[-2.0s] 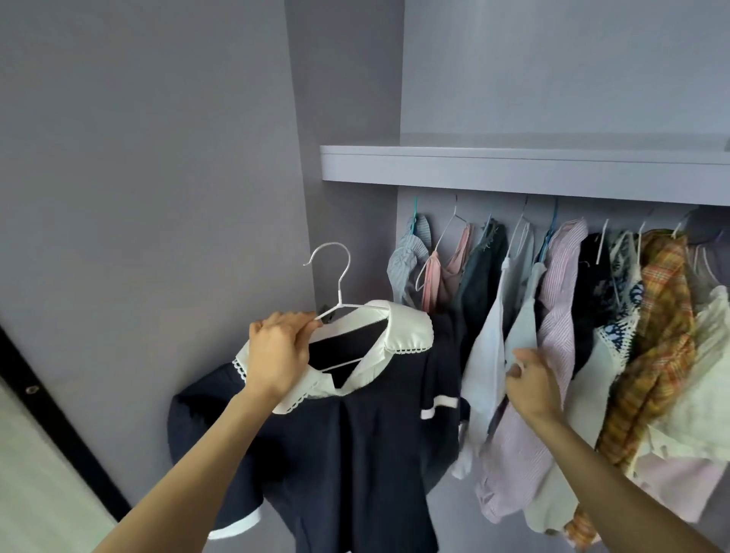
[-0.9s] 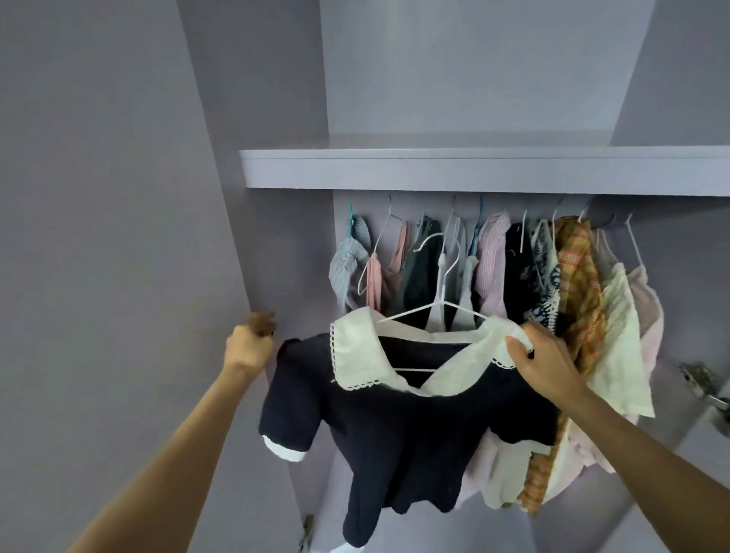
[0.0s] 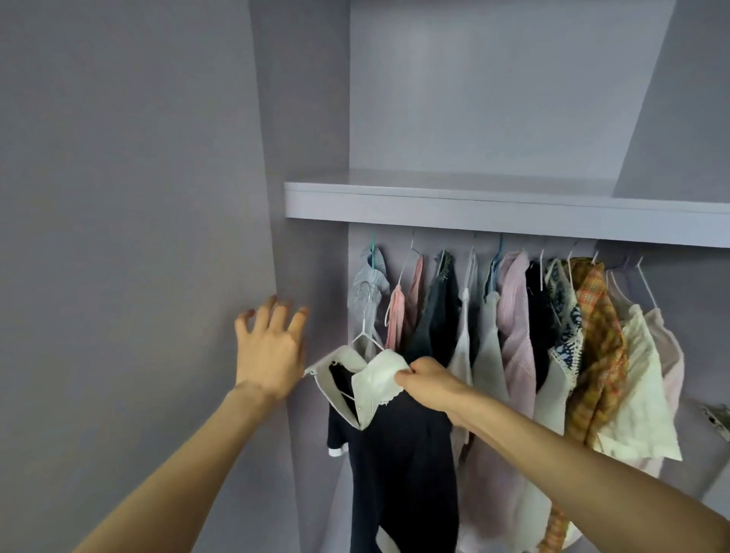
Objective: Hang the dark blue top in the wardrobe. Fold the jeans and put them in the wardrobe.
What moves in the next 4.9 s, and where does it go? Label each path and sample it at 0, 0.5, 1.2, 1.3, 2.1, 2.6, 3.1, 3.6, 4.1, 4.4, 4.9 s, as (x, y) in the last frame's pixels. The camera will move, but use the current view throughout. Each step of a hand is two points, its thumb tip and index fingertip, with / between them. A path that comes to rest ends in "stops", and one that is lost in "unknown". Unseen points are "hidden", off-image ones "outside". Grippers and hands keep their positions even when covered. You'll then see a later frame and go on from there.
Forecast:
dark blue white-collared top on a hanger: (397, 450) (342, 375) (341, 331) (337, 337) (331, 356) (331, 356) hidden hidden hidden hidden hidden
left hand: (290, 348)/(295, 315) (288, 282)/(301, 245) (316, 241)/(323, 195) (315, 242)/(325, 194) (255, 452)/(259, 416) outside unknown
right hand: (400, 373)/(411, 380) (355, 307)/(359, 304) (339, 279)/(347, 272) (338, 284)/(346, 272) (342, 450)/(327, 440) outside unknown

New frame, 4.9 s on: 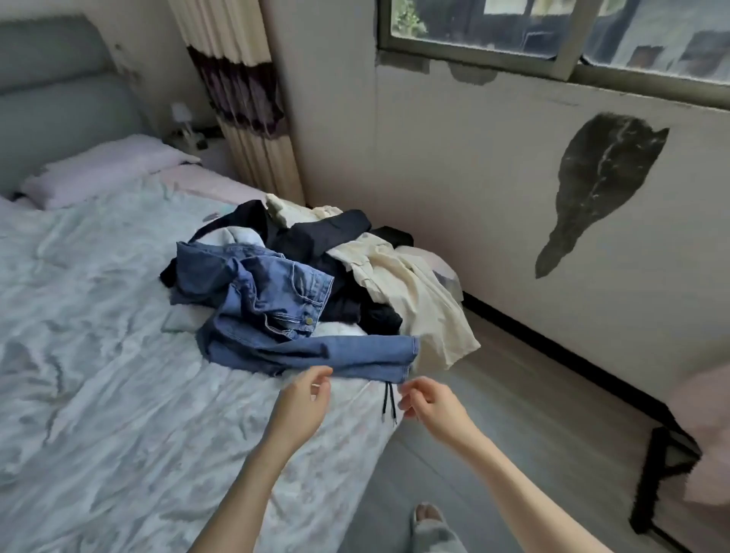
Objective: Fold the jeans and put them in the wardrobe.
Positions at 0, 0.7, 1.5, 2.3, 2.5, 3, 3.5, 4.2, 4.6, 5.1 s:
blue jeans: (268, 308) (269, 309) (259, 301) (357, 380) (349, 407) outside outside hidden hidden hidden
left hand: (325, 379)/(332, 368) (263, 292)/(264, 286) (293, 263)/(282, 266) (354, 277)/(381, 275) (325, 292)/(356, 287) outside unknown
right hand: (417, 395)/(398, 398) (310, 280)/(323, 267) (307, 269)/(307, 266) (430, 404)/(433, 354) (466, 433)/(454, 404) outside unknown

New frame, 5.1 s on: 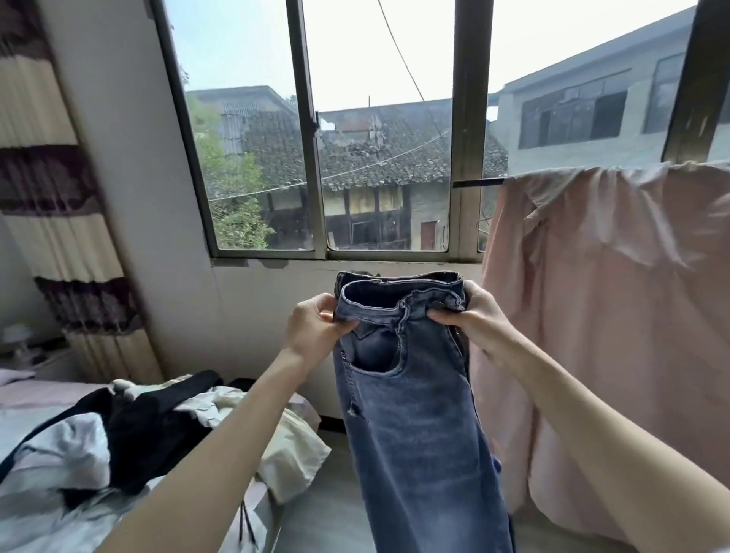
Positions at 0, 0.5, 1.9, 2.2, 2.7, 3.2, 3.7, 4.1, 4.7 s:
blue jeans: (420, 428) (402, 424) (393, 449) (388, 424) (282, 390) outside outside outside outside
left hand: (357, 321)/(351, 311) (349, 300)/(347, 321) (364, 336)/(354, 309) (372, 309)/(368, 297) (242, 300)/(243, 296) outside outside outside (153, 537)/(157, 535)
right hand: (428, 316)/(434, 294) (426, 299)/(441, 288) (412, 315)/(412, 294) (401, 301)/(414, 278) (278, 299)/(277, 297) outside (19, 539)/(8, 537) outside outside

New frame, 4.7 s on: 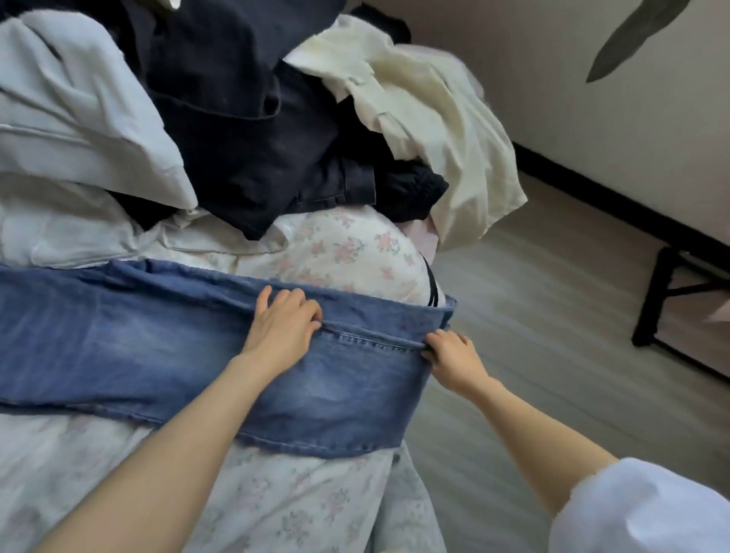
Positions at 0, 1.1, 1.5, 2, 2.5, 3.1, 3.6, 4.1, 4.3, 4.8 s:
blue jeans: (217, 353) (198, 332) (176, 331) (142, 321) (108, 351) (187, 363) (208, 362) (221, 347) (218, 347) (227, 335)
left hand: (318, 313)/(318, 304) (188, 372)/(158, 352) (0, 359)/outside outside outside (124, 413)/(148, 374) (123, 333)/(88, 302) (113, 363)/(74, 350) (100, 345)/(60, 337) (125, 356)/(93, 358)
right hand: (426, 346)/(428, 351) (297, 356)/(278, 332) (120, 401)/(99, 363) (93, 394)/(91, 389) (26, 325)/(33, 321) (132, 292)/(145, 274) (127, 309)/(111, 279) (191, 326)/(193, 317) (101, 275)/(111, 263) (143, 311)/(91, 272)

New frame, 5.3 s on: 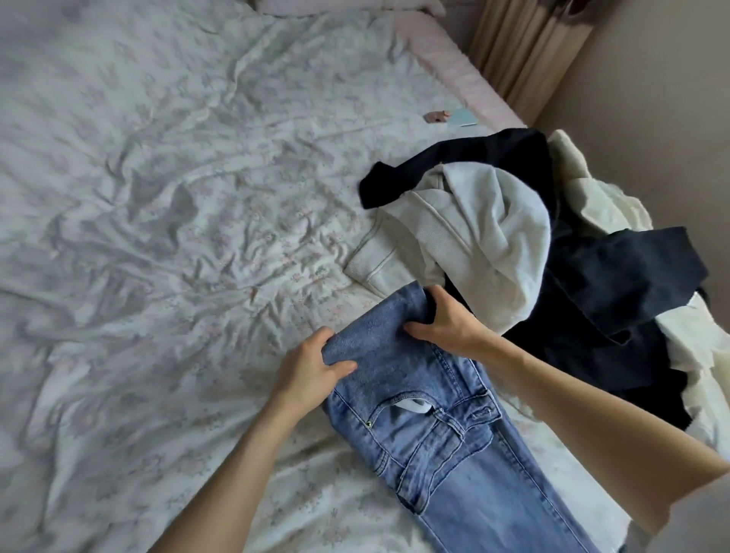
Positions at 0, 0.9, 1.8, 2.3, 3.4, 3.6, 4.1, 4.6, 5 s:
blue jeans: (439, 422) (374, 418) (440, 480) (425, 467) (394, 421) (354, 397) (398, 439) (409, 460) (404, 453)
left hand: (355, 363)/(344, 348) (299, 364)/(291, 342) (378, 471)/(360, 408) (386, 423)/(371, 371) (325, 363)/(313, 340) (295, 335)/(278, 315) (421, 531)/(416, 472) (348, 440)/(335, 438) (322, 415)/(310, 427)
right hand: (402, 327)/(414, 299) (349, 262)/(364, 272) (485, 442)/(481, 422) (401, 389)/(399, 358) (402, 419)/(408, 393) (377, 385)/(371, 372) (454, 437)/(434, 434) (449, 423)/(454, 397) (392, 369)/(403, 360)

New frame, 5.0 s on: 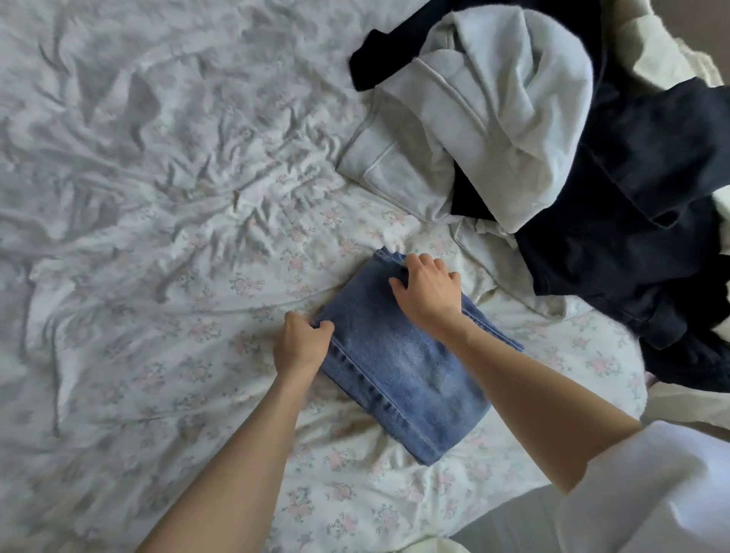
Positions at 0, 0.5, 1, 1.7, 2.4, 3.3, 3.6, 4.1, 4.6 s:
blue jeans: (408, 356) (419, 343) (413, 345) (417, 343) (422, 351) (435, 344) (418, 340) (425, 333) (414, 339)
left hand: (322, 323)/(309, 334) (325, 316)/(321, 315) (335, 324)/(332, 346) (298, 333)/(313, 348) (326, 311)/(317, 314) (327, 318)/(325, 322) (324, 286)/(326, 305) (314, 312)/(316, 322) (310, 329)/(319, 328)
right hand: (394, 273)/(407, 264) (447, 261)/(457, 269) (434, 263)/(441, 272) (459, 249)/(468, 262) (399, 247)/(413, 255) (448, 221)/(464, 226) (411, 270)/(408, 249) (375, 378)/(388, 360) (384, 408)/(384, 401)

